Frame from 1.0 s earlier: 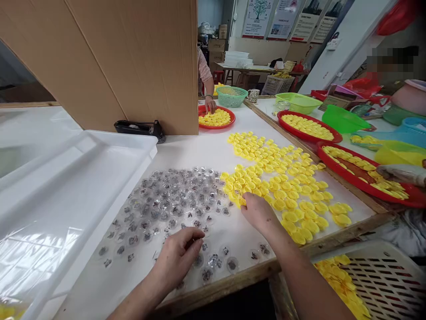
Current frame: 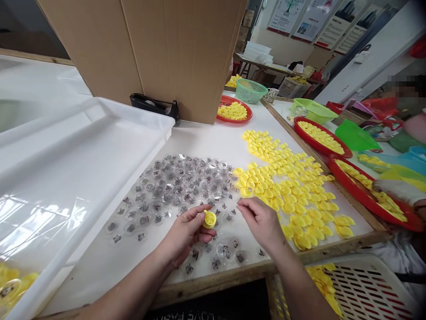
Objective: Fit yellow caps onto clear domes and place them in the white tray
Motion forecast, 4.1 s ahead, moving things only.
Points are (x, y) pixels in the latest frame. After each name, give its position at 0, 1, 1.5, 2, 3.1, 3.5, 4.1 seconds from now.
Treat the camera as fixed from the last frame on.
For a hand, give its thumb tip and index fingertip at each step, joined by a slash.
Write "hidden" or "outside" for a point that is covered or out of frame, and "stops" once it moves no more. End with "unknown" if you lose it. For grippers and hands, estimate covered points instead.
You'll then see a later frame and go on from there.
left hand: (208, 214)/(211, 208) (212, 215)/(213, 216) (211, 216)/(211, 214) (212, 219)/(215, 216) (213, 221)/(213, 208) (213, 223)/(214, 211) (216, 228)/(211, 217)
right hand: (239, 208)/(235, 209) (218, 220)/(223, 231) (216, 221)/(210, 215) (219, 228)/(209, 216) (214, 225)/(213, 215) (215, 225)/(212, 217) (218, 226)/(216, 216)

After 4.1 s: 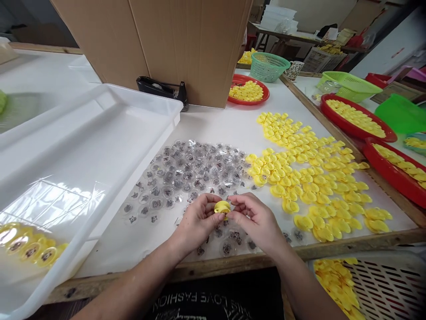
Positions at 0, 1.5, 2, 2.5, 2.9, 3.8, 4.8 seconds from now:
yellow plastic cap: (222, 207) hidden outside hidden hidden hidden hidden
clear printed dome: (222, 209) hidden outside hidden hidden hidden hidden

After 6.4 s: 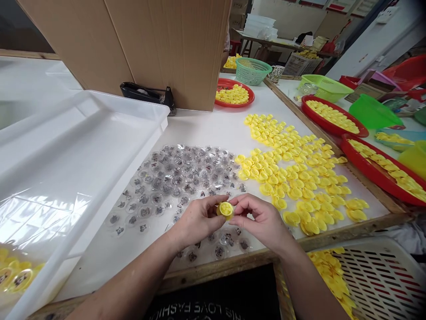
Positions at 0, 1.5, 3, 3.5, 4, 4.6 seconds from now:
yellow plastic cap: (226, 210) (224, 205) outside outside hidden hidden
clear printed dome: (227, 209) (224, 207) outside outside hidden hidden
left hand: (227, 219)/(233, 202) (228, 211)/(221, 199) outside unknown
right hand: (231, 217)/(237, 216) (228, 213)/(226, 200) unknown

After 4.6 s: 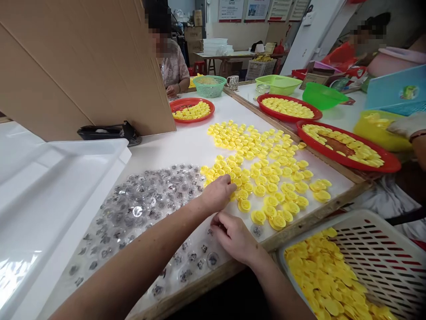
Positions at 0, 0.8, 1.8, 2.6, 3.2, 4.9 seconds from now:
yellow plastic cap: hidden (160, 230) (163, 242) (168, 243) (166, 241) outside
clear printed dome: hidden (164, 229) (166, 240) (170, 241) (168, 240) outside
left hand: (227, 197)/(232, 195) (176, 238)/(175, 226) (157, 239)/(170, 225) (162, 233)/(173, 238) (162, 234)/(177, 233) outside
right hand: (216, 227)/(214, 230) (181, 230)/(173, 232) (171, 247)/(165, 236) (176, 245)/(163, 234) (168, 244)/(163, 237) unknown

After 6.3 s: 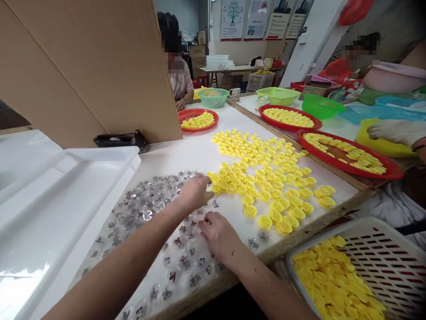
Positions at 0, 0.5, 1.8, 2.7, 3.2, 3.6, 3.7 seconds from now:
yellow plastic cap: hidden (205, 188) (174, 239) (177, 237) (176, 236) (179, 236) (180, 236)
left hand: (210, 193)/(211, 185) (206, 194)/(207, 187) (180, 249)/(186, 236) (180, 246)/(188, 229) (179, 241)/(184, 224) (180, 243)/(179, 230) (182, 244)/(181, 231)
right hand: (204, 231)/(199, 230) (212, 221)/(208, 217) (179, 242)/(172, 232) (180, 240)/(172, 234) (180, 241)/(173, 235) (183, 242)/(180, 228) (185, 242)/(183, 231)

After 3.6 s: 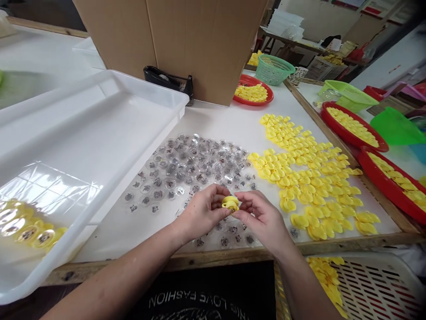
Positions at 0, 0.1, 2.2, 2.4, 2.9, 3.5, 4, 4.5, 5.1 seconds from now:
yellow plastic cap: (230, 203) (231, 204) outside outside hidden hidden hidden hidden hidden
clear printed dome: (231, 206) (231, 206) outside outside hidden hidden hidden hidden hidden
left hand: (233, 211)/(230, 197) (234, 212)/(232, 200) outside outside unknown

